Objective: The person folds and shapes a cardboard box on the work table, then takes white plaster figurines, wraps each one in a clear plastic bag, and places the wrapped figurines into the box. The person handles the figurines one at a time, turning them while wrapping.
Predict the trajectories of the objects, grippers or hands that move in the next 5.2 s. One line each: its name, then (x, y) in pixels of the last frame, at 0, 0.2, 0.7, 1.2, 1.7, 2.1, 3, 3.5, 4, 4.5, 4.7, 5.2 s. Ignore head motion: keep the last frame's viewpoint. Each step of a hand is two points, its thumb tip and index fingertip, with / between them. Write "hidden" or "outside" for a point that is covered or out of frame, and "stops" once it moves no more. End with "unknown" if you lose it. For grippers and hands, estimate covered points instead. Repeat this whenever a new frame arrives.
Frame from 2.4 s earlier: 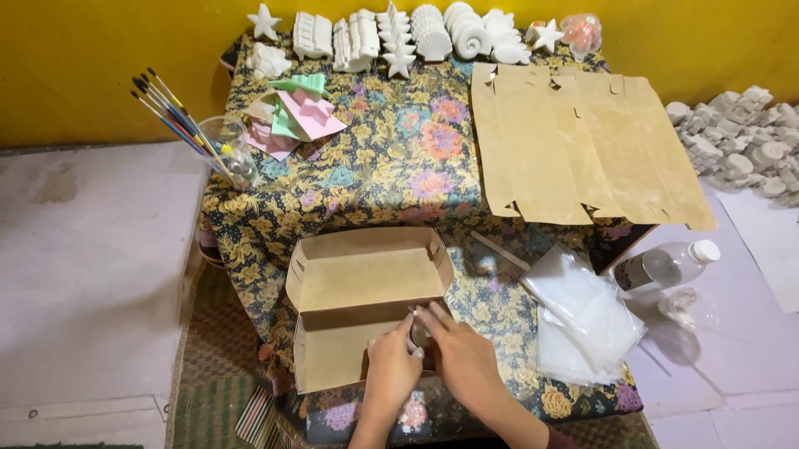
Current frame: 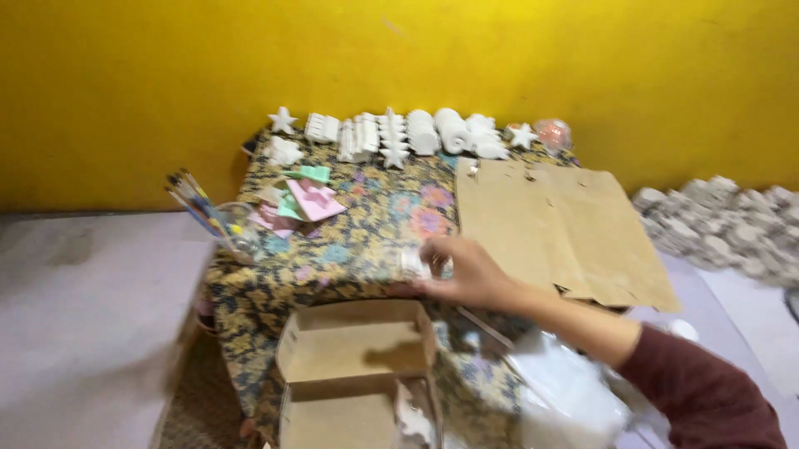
white plaster seahorse figurine: (413, 263) (472, 384) (480, 381) (484, 372) (471, 372) (479, 378) (484, 379) (490, 384) (487, 383) (489, 386) stops
thin scraping stick: (486, 328) (486, 328) (486, 328) (486, 356) (486, 396) hidden hidden hidden (501, 385) (498, 413) (505, 409) (520, 398)
right hand: (417, 290)/(424, 269) (470, 396)/(480, 382) (507, 399)/(502, 382) (498, 355)/(497, 355) (504, 403)/(495, 389) (506, 408)/(503, 400) (500, 414)/(496, 403) (509, 403)/(507, 406) (507, 399)/(505, 405) (500, 418)/(500, 408) (508, 402)/(512, 406) (513, 401)/(514, 403)

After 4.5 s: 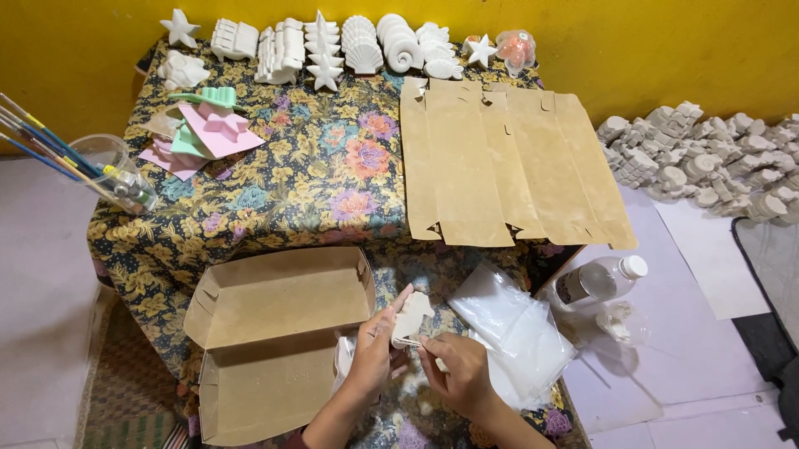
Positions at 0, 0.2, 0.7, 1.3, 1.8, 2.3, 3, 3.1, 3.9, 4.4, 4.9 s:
white plaster seahorse figurine: (411, 318) (408, 318) (414, 320) (429, 332) (411, 316) (418, 331) (419, 337) (419, 336) (421, 337) (420, 344) (441, 331)
thin scraping stick: (418, 344) (426, 340) (443, 329) (463, 316) (430, 372) (429, 348) (436, 330) (436, 330) (458, 343) (470, 356) (484, 341)
left hand: (392, 307)/(411, 286) (392, 312)/(410, 284) (398, 312)/(415, 285) (416, 323)/(437, 305) (401, 314)/(432, 317) (406, 320)/(437, 330) (410, 325)/(434, 333) (411, 325)/(435, 333) (409, 327)/(435, 321) (416, 329)/(442, 333) (418, 330)/(437, 329)
right hand: (420, 348)/(419, 340) (430, 333)/(434, 337) (437, 331)/(438, 333) (443, 335)/(438, 304) (429, 355)/(421, 340) (438, 356)/(436, 349) (442, 342)/(446, 343) (441, 342)/(446, 340) (459, 350)/(460, 350) (459, 338)/(457, 338) (454, 344)/(461, 324)

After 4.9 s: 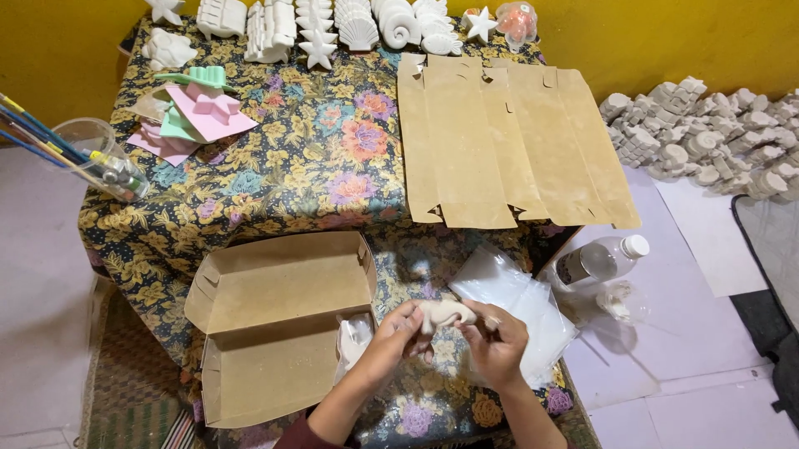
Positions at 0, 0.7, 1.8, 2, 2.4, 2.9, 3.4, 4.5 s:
white plaster seahorse figurine: (444, 314) (412, 327) (409, 330) (409, 331) (412, 334) (414, 343) (418, 344) (418, 326)
thin scraping stick: (488, 323) (425, 346) (427, 337) (425, 337) (432, 337) (455, 335) (441, 322) (443, 336)
left hand: (422, 314)/(440, 313) (398, 300)/(424, 318) (403, 304)/(426, 323) (405, 306)/(422, 324) (408, 306)/(424, 337) (412, 313)/(428, 340) (422, 322)/(435, 347) (412, 304)/(420, 325)
right hand: (458, 327)/(464, 307) (436, 353)/(434, 347) (430, 339)/(432, 336) (429, 339)/(430, 334) (438, 338)/(441, 342) (443, 332)/(447, 332) (424, 353)/(415, 309) (451, 338)/(445, 336)

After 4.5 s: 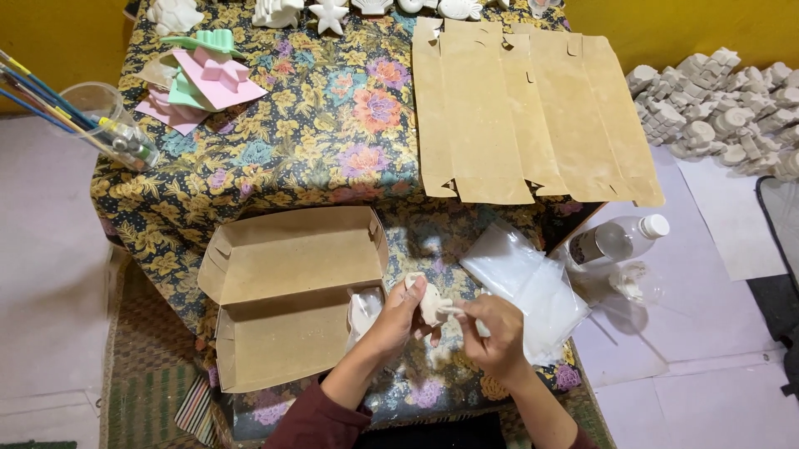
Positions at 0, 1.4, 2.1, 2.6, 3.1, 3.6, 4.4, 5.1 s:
thin scraping stick: (454, 311) (443, 320) (451, 307) (445, 298) (444, 296) (459, 291) (450, 303) (458, 318)
left hand: (424, 278)/(431, 300) (415, 285)/(455, 277) (414, 281)/(447, 282) (418, 281)/(444, 286) (417, 279)/(445, 286) (426, 286)/(447, 292) (426, 287)/(445, 291) (426, 281)/(442, 269)
right hand: (462, 313)/(457, 310) (455, 324)/(455, 329) (453, 316)/(457, 317) (458, 312)/(450, 302) (458, 307)/(452, 301) (466, 304)/(466, 296) (460, 310)/(460, 317) (442, 339)/(452, 299)

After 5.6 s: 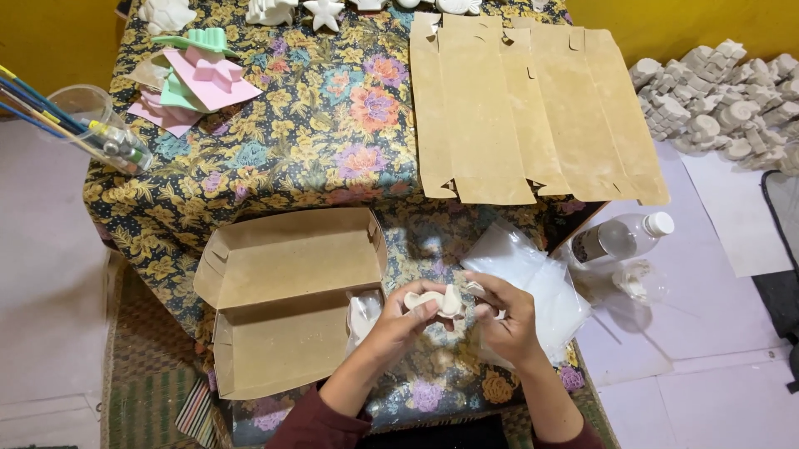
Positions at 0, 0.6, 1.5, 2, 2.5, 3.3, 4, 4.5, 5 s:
white plaster seahorse figurine: (436, 302) (435, 300) (437, 304) (454, 313) (444, 302) (447, 310) (437, 299) (438, 293) (452, 317)
thin scraping stick: (477, 292) (475, 305) (467, 291) (474, 297) (460, 302) (465, 311) (466, 330) (461, 325) (485, 297)
left hand: (439, 305)/(448, 294) (434, 303)/(443, 294) (432, 305)/(442, 293) (444, 321)/(459, 304) (436, 305)/(450, 276) (436, 308)/(453, 281) (429, 300)/(436, 272) (431, 296)/(431, 275) (451, 325)/(461, 301)
right hand: (475, 307)/(468, 279) (471, 308)/(472, 300) (465, 295)/(460, 291) (462, 319)/(440, 291) (471, 307)/(462, 301) (470, 316)/(473, 317) (458, 330)/(461, 331) (455, 333)/(466, 323) (493, 310)/(481, 285)

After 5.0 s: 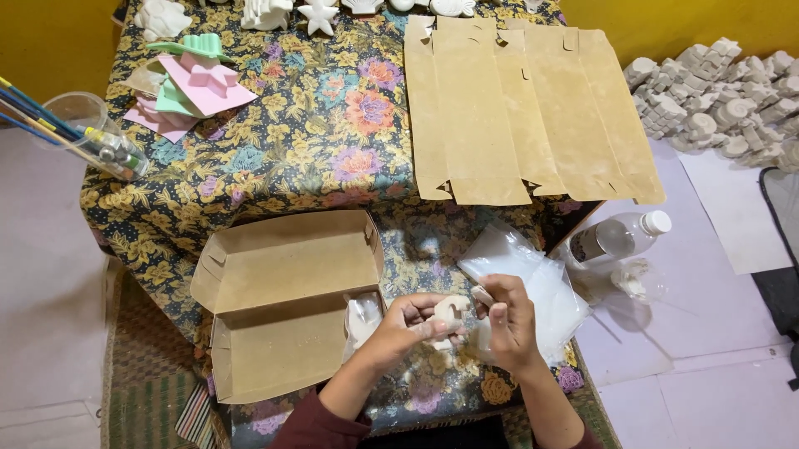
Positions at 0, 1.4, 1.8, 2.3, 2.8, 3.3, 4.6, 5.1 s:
white plaster seahorse figurine: (449, 317) (445, 303) (442, 299) (443, 302) (443, 301) (439, 295) (435, 292) (426, 289)
thin scraping stick: (482, 297) (460, 296) (460, 298) (463, 305) (467, 323) (446, 315) (468, 322) (448, 315)
left hand: (448, 326)/(458, 301) (440, 309)/(454, 287) (433, 292)/(451, 279) (439, 300)/(449, 279) (436, 295)/(447, 276) (427, 292)/(446, 285) (424, 285)/(442, 271) (415, 281)/(447, 281)
right hand: (490, 310)/(478, 285) (469, 303)/(470, 298) (470, 311)/(469, 308) (478, 320)/(471, 312) (463, 328)/(457, 324) (458, 327)/(454, 320) (467, 328)/(468, 326) (448, 321)/(454, 317)

